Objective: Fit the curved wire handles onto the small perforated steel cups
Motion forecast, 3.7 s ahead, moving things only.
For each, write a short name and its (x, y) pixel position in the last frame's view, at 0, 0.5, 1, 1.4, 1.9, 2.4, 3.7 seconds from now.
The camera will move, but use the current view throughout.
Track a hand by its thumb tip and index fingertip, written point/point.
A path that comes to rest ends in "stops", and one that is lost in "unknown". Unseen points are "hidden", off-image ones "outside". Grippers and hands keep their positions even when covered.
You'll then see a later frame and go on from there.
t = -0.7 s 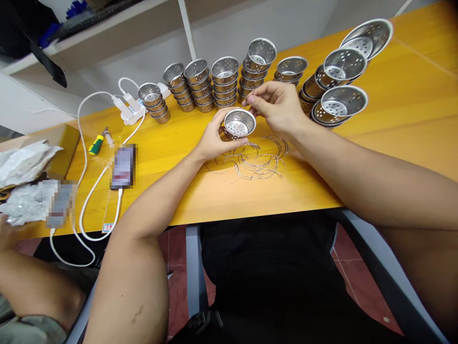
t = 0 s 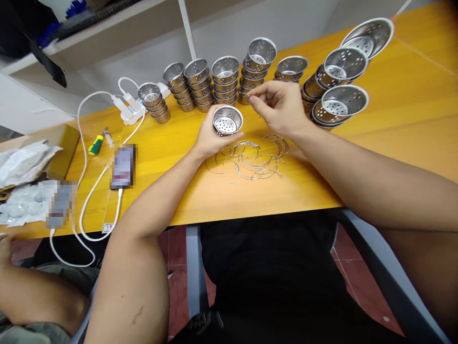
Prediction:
curved wire handle: (243, 98) (236, 112) (236, 116) (236, 116) (233, 114) stops
left hand: (237, 137)/(227, 103) (237, 137)/(229, 107) (242, 143)/(232, 105) (242, 143)/(232, 109) (234, 131)/(230, 112) (237, 138)/(232, 108) (233, 129)/(224, 98)
right hand: (242, 99)/(245, 101) (229, 114)/(239, 113) (227, 118)/(239, 116) (226, 116)/(239, 113) (232, 119)/(238, 116) (224, 128)/(241, 119) (227, 128)/(231, 117)

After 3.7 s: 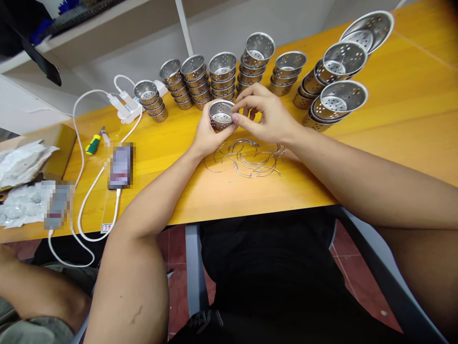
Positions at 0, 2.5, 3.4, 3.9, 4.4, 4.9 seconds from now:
perforated steel cup: (222, 115) (349, 61) stops
perforated steel cup: (290, 63) (290, 63) (281, 75) (234, 111) (257, 98) (247, 113)
perforated steel cup: (284, 79) (284, 79) (274, 92) (223, 120) (209, 106) (204, 111)
perforated steel cup: (280, 90) (280, 90) (269, 105) (220, 129) (208, 118) (205, 121)
left hand: (232, 127)/(222, 96) (235, 136)/(236, 113) (236, 137)/(236, 111) (238, 137)/(232, 106) (222, 118)/(206, 100) (215, 116)/(196, 96)

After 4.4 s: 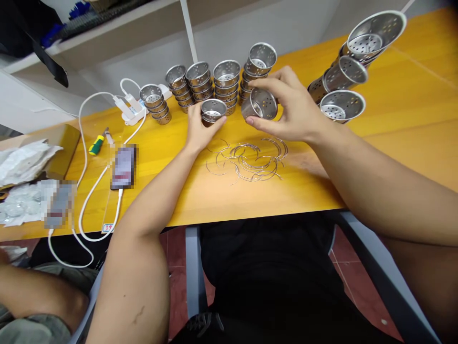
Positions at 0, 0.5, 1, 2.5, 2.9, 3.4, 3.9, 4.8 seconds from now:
perforated steel cup: (260, 105) (250, 119) (235, 122) (223, 119) (223, 117) (225, 119) (231, 123) (233, 123)
curved wire handle: hidden hidden hidden (242, 136) (249, 122) (252, 118) (241, 115) (239, 120)
left hand: (225, 122)/(210, 105) (218, 120)/(200, 100) (240, 143)/(232, 104) (235, 132)/(223, 103) (232, 132)/(220, 100) (236, 133)/(223, 105) (241, 144)/(230, 106) (247, 144)/(235, 108)
right hand: (244, 120)/(238, 79) (237, 135)/(239, 88) (230, 143)/(228, 93) (242, 138)/(244, 136) (248, 131)/(251, 124) (243, 110)/(253, 113) (236, 120)/(241, 119) (237, 121)/(236, 120)

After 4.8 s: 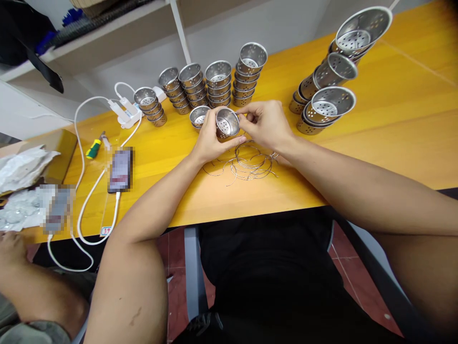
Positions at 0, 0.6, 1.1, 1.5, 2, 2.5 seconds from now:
left hand: (241, 143)/(228, 108) (240, 144)/(228, 109) (232, 135)/(229, 117) (235, 138)/(230, 116) (235, 138)/(231, 116) (237, 135)/(229, 112)
right hand: (230, 121)/(230, 120) (228, 121)/(229, 119) (229, 117)/(228, 120) (221, 127)/(234, 122) (222, 130)/(237, 124) (226, 124)/(231, 123)

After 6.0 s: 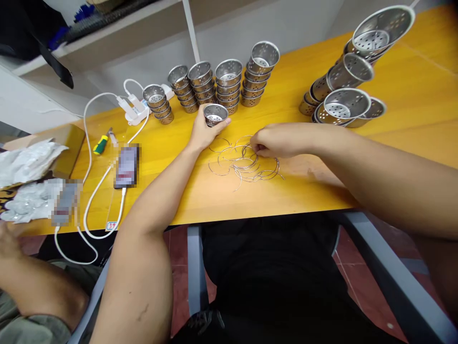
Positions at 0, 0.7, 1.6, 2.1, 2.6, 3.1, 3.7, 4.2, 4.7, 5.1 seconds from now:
perforated steel cup: (215, 115) (217, 116) (216, 112) (216, 112) (216, 111) (222, 112) (219, 114) (229, 120) (236, 127) (239, 128)
curved wire handle: hidden hidden (238, 144) (238, 143) (237, 137) (245, 120) (251, 113) (253, 116) (243, 118) (242, 122)
left hand: (229, 122)/(215, 108) (229, 128)/(213, 106) (231, 121)/(213, 98) (232, 121)/(213, 99) (230, 119)/(212, 96) (234, 124)/(218, 96) (235, 122)/(217, 99) (236, 136)/(229, 108) (245, 146)/(236, 111) (249, 150)/(238, 115)
right hand: (261, 150)/(262, 155) (240, 146)/(238, 147) (240, 144)/(243, 143) (240, 145)/(243, 145) (239, 142)/(239, 139) (241, 123)/(237, 119) (244, 110)/(242, 111) (248, 114)/(247, 111) (232, 125)/(243, 121) (231, 123)/(241, 122)

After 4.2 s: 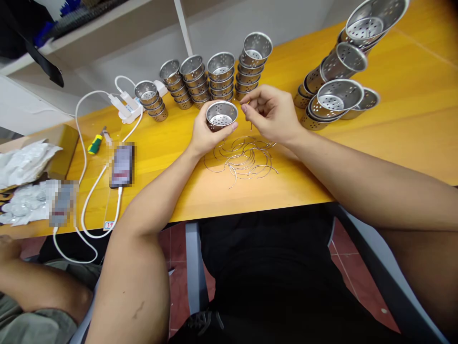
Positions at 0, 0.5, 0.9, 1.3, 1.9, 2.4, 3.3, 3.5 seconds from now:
perforated steel cup: (221, 116) (229, 123) (232, 124) (225, 122) (229, 124) (224, 119) stops
curved wire handle: (245, 111) (236, 114) (236, 118) (232, 117) (233, 121) (232, 115) hidden hidden
left hand: (230, 132)/(223, 104) (240, 142)/(229, 107) (243, 145)/(231, 110) (236, 132)/(231, 115) (242, 139)/(233, 116) (238, 133)/(229, 103) (235, 136)/(224, 103) (236, 137)/(226, 104)
right hand: (239, 110)/(240, 107) (225, 121)/(236, 117) (224, 119)/(235, 118) (233, 125)/(236, 121) (233, 128)/(239, 123) (231, 125)/(232, 111) (227, 139)/(226, 126) (227, 141)/(224, 126)

